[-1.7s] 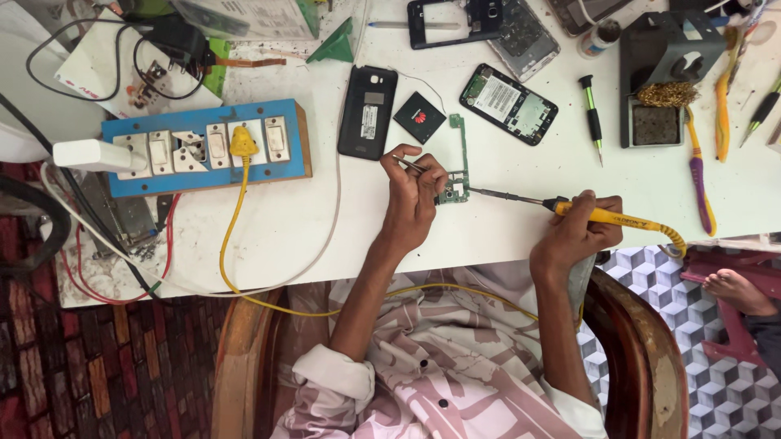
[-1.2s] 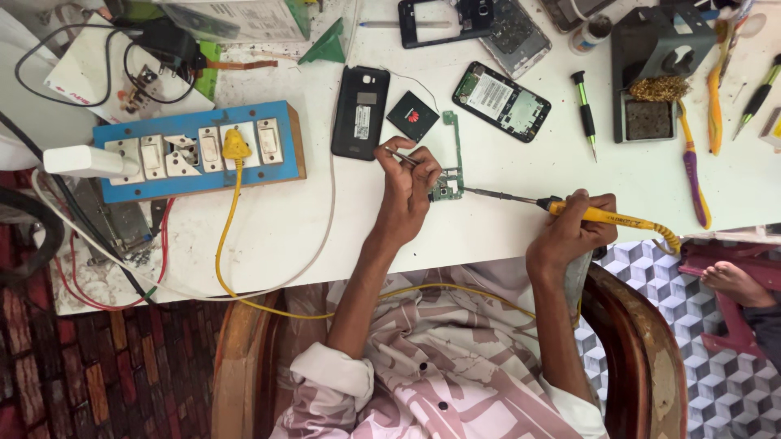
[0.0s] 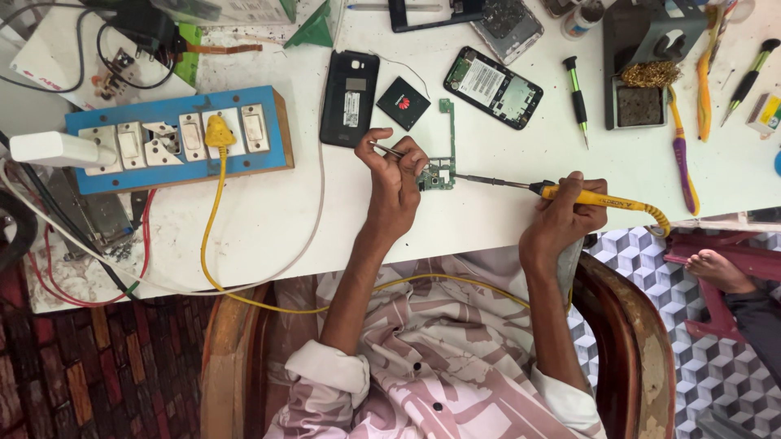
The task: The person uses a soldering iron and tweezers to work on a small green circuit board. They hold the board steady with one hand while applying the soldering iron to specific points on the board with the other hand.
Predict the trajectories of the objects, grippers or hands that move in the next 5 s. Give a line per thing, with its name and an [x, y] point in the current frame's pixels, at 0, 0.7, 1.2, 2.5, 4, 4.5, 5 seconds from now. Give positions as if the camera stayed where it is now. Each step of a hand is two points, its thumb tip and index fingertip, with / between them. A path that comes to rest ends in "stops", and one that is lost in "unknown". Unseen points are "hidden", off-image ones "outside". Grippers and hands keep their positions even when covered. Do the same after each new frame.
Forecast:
left hand: [411, 154]/[398, 136] [414, 153]/[399, 145] [416, 150]/[398, 145] [412, 149]/[399, 144] [416, 145]/[401, 137] [415, 141]/[401, 134] [387, 136]/[376, 128]

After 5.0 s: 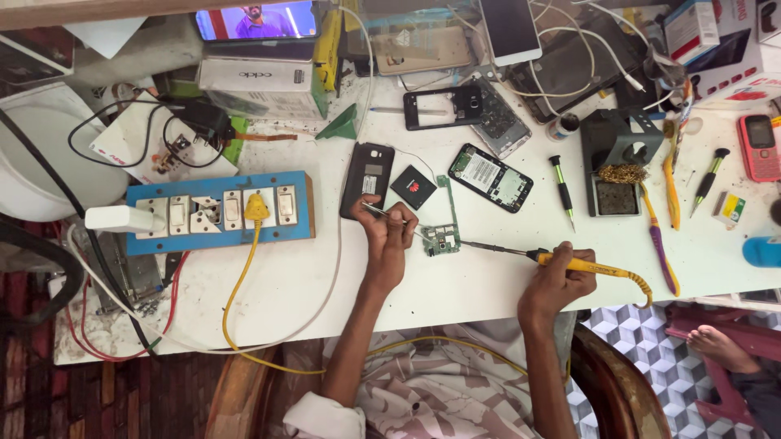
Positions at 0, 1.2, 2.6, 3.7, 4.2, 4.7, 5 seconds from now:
left hand: [397, 210]/[387, 203] [410, 215]/[400, 203] [409, 214]/[401, 200] [416, 217]/[402, 195] stops

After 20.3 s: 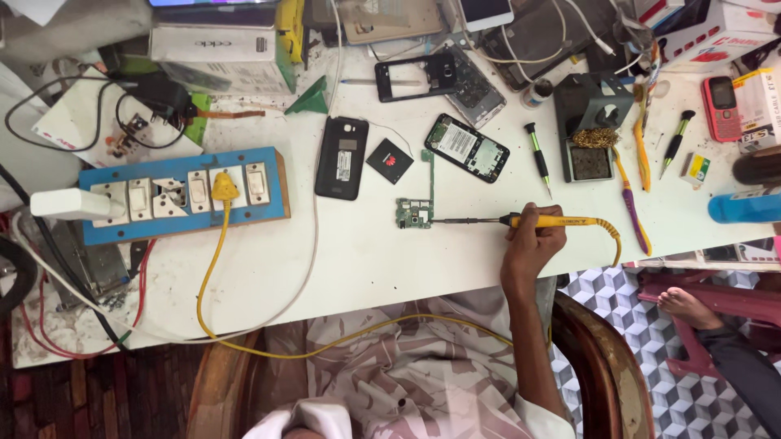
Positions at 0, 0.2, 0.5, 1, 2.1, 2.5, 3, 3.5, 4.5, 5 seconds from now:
metal tweezers: hidden hidden hidden hidden [388, 191] [394, 189] [393, 183] [385, 190] [374, 201] [376, 196]

